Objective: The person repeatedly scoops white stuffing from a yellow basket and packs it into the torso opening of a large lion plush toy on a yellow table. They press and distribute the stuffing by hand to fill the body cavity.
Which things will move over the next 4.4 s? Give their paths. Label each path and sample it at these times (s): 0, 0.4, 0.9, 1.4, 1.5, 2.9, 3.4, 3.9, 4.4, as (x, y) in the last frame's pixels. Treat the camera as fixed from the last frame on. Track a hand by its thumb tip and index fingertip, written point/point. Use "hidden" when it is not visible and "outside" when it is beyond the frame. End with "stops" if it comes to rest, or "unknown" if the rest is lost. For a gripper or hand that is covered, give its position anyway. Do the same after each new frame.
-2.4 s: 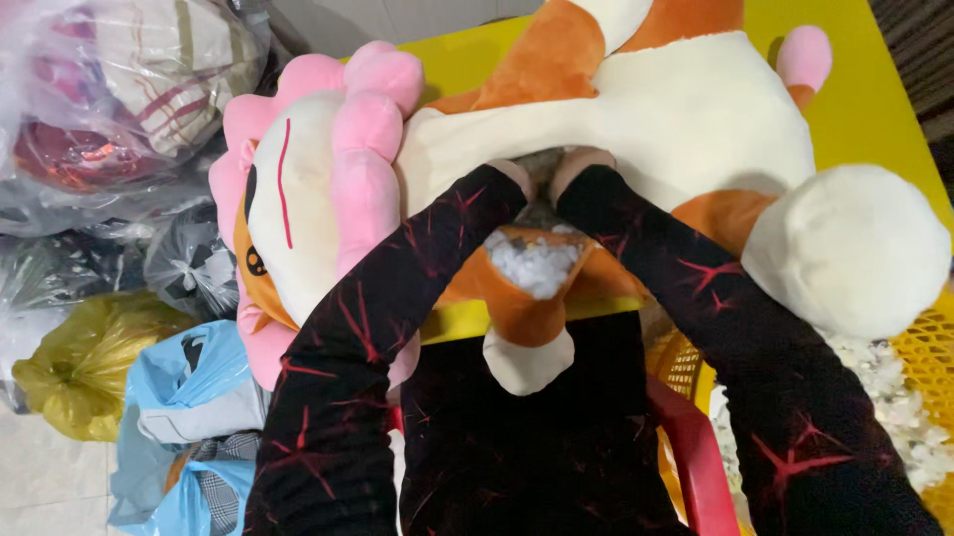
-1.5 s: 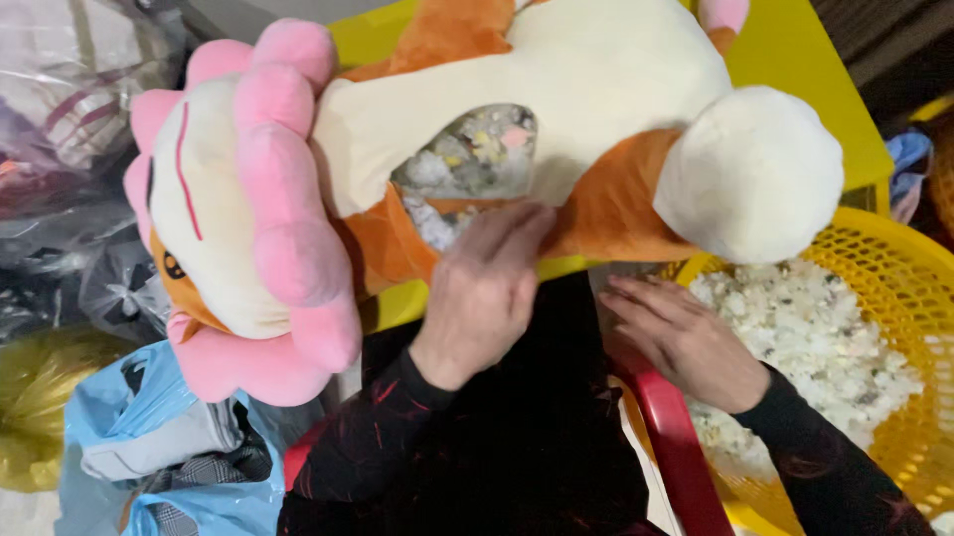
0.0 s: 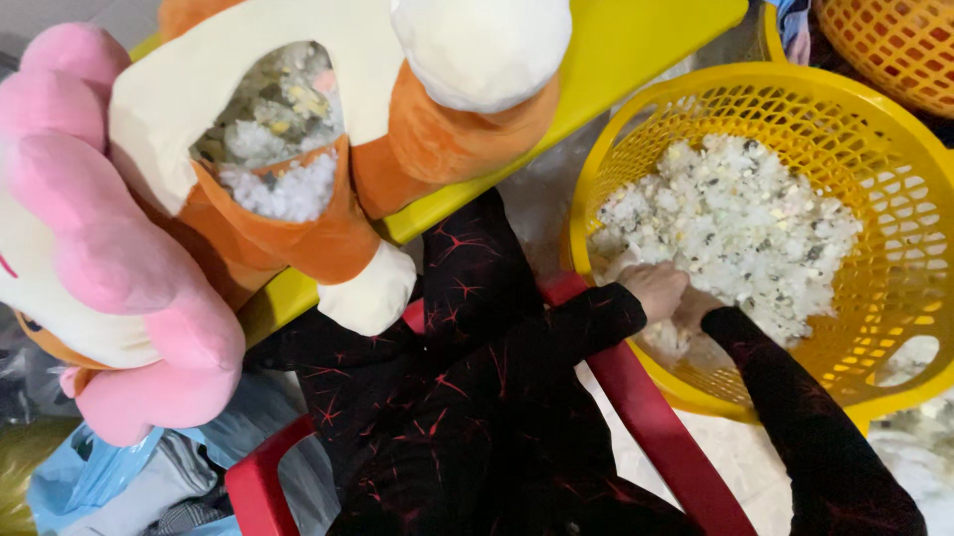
lion plush toy: (261, 134) (261, 134) (261, 134) (261, 134) (261, 134) (261, 134) (261, 134) (237, 111) (273, 105)
handful of white stuffing: hidden (718, 248) (752, 247) (726, 246) (733, 249) (226, 70) (228, 92) (233, 111) (289, 105)
left hand: (678, 298)/(681, 286) (727, 286)/(705, 208) (726, 258)/(737, 235) (683, 228)/(670, 214) (684, 225)/(670, 210) (168, 101)/(134, 79) (169, 95)/(152, 78) (250, 176)/(254, 179) (296, 139)/(299, 135)
right hand: (677, 312)/(675, 291) (721, 281)/(725, 253) (749, 279)/(818, 232) (778, 280)/(800, 274) (795, 282)/(816, 273) (271, 62)/(225, 33) (258, 62)/(245, 43) (283, 129)/(250, 103) (292, 126)/(253, 108)

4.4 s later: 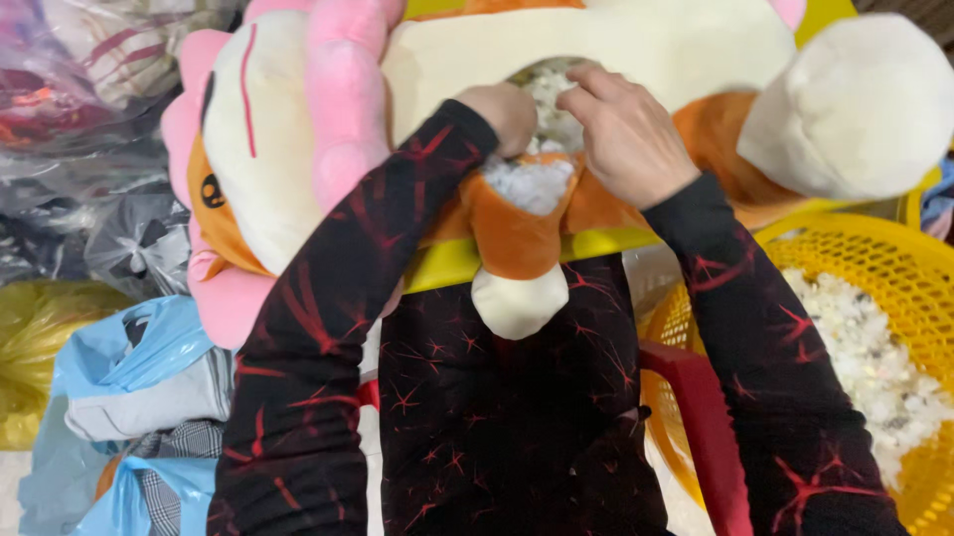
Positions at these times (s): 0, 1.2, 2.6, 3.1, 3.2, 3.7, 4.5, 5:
lion plush toy: (537, 101) (504, 115) (504, 115) (529, 89) (529, 86) (526, 101) (526, 135) (526, 135)
handful of white stuffing: hidden (861, 401) (652, 139) (543, 85) (550, 79) (523, 107) hidden hidden
left hand: (513, 133)/(511, 131) (843, 400)/(846, 381) (595, 172)/(625, 124) (491, 138)/(507, 44) (489, 117)/(519, 54) (495, 148)/(493, 149) (717, 316)/(741, 293) (817, 411)/(836, 397)
right hand: (584, 130)/(562, 102) (874, 423)/(883, 429) (659, 190)/(666, 167) (598, 104)/(594, 32) (607, 88)/(596, 31) (553, 124)/(555, 123) (790, 455)/(831, 410) (750, 402)/(752, 395)

